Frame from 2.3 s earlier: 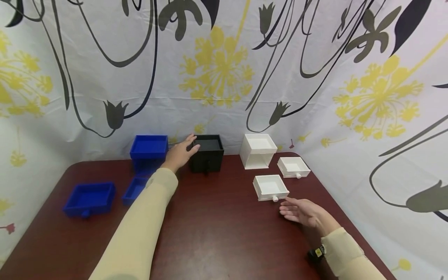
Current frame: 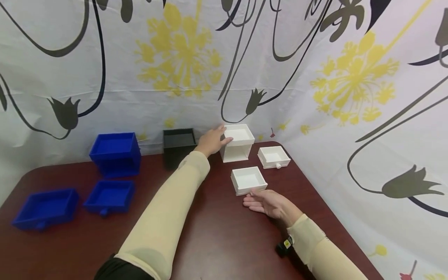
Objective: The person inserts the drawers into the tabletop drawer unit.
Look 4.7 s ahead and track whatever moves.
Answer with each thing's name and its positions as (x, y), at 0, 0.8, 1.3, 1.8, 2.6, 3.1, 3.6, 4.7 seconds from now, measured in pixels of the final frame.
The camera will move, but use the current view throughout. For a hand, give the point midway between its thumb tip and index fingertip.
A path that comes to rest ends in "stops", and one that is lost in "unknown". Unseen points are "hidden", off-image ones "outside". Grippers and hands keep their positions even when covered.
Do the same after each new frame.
white plastic drawer with knob: (249, 180) (247, 171) (241, 163) (239, 163) (239, 160) stops
right hand: (253, 194) (251, 183) (244, 173) (242, 173) (241, 170) (240, 170) stops

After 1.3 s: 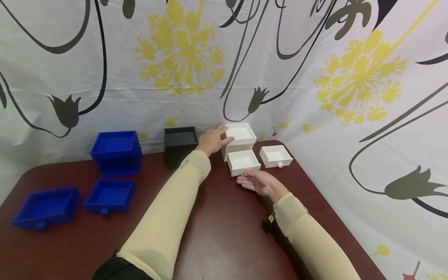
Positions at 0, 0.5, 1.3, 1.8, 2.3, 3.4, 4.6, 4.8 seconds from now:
right hand: (246, 173) (244, 173) (243, 169) (242, 169) (242, 168) (243, 165) stops

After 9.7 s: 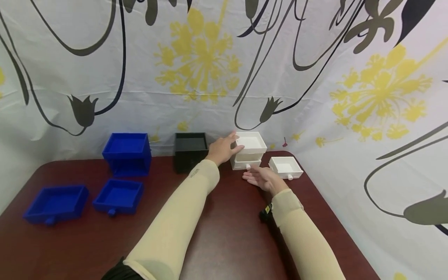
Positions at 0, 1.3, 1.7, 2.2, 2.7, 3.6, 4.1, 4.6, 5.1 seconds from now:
white plastic drawer with knob: (286, 167) (285, 168) (280, 165) (273, 170) (255, 165) stops
right hand: (254, 167) (290, 176) (285, 175) (278, 179) (261, 176) (257, 175) stops

